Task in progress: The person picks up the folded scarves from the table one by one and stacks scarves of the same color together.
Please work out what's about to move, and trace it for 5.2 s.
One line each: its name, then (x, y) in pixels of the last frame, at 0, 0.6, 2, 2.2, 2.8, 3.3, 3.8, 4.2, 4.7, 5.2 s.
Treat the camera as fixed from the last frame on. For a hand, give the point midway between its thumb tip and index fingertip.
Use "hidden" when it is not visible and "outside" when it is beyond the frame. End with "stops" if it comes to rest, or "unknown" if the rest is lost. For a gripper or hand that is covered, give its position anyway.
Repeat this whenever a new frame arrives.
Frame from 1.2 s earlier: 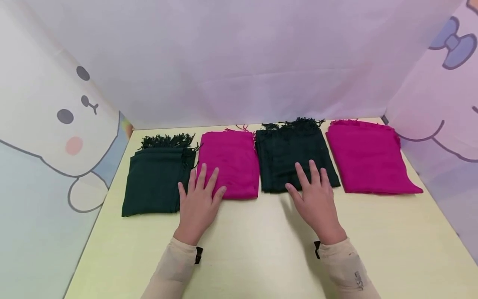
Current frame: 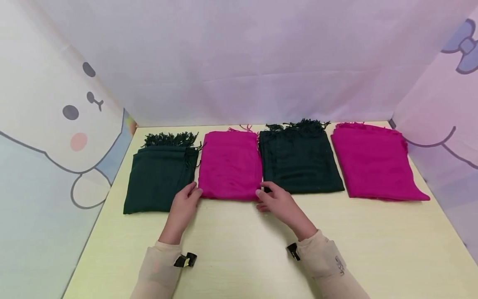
folded magenta scarf: (231, 164) (232, 165) (230, 159) (230, 159) (230, 165) (228, 172) (228, 175) (230, 178) stops
left hand: (196, 186) (205, 179) (208, 173) (206, 175) (201, 192) (199, 201) (196, 202) (201, 199) (240, 198) (291, 190)
right hand: (258, 190) (258, 190) (250, 177) (250, 176) (250, 186) (247, 196) (248, 199) (257, 200) (289, 192) (344, 189)

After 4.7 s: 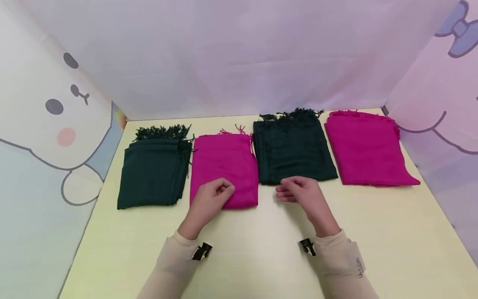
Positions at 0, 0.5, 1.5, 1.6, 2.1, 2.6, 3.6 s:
left hand: (234, 191) (285, 181) (338, 174) (340, 176) (341, 177) (343, 182) (352, 178)
right hand: (283, 183) (338, 179) unknown

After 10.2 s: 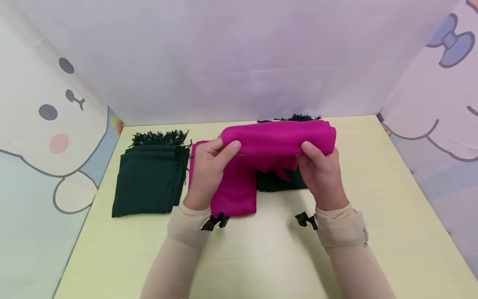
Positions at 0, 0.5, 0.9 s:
folded magenta scarf: (276, 145) (251, 142) hidden
left hand: (241, 142) (218, 138) unknown
right hand: (307, 135) (282, 132) unknown

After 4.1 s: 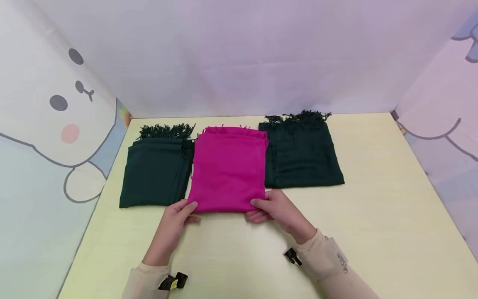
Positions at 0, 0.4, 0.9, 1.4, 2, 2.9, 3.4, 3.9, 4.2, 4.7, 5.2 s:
folded dark green scarf: (301, 153) (301, 153) (301, 153) (301, 153) (301, 153) (302, 153) (307, 156) (311, 163) (314, 167) (317, 172) (318, 173)
left hand: (196, 207) (195, 209) (185, 193) (277, 188) (268, 177) (277, 176) (276, 182) (282, 192) (283, 196) (288, 202) (288, 207)
right hand: (249, 207) (248, 208) (270, 204) (330, 181) (344, 177) (334, 179) (345, 176) (353, 185) (355, 191) (358, 197) (360, 201)

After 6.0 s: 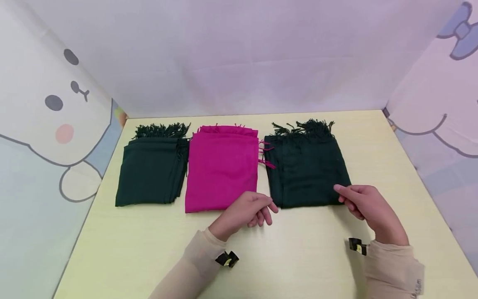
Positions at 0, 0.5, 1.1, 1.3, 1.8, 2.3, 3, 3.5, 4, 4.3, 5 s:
folded dark green scarf: (152, 170) (152, 170) (152, 170) (152, 170) (152, 170) (152, 170) (153, 166) (154, 162) (153, 160) (154, 161) (153, 164)
left hand: (276, 208) (232, 182) (153, 182) (144, 184) (113, 189) (115, 192) (123, 182) (120, 179) (119, 180) (122, 183) (118, 187)
right hand: (342, 198) (296, 189) (245, 188) (230, 185) (185, 186) (169, 184) (170, 183) (169, 185) (165, 176) (162, 176) (158, 177)

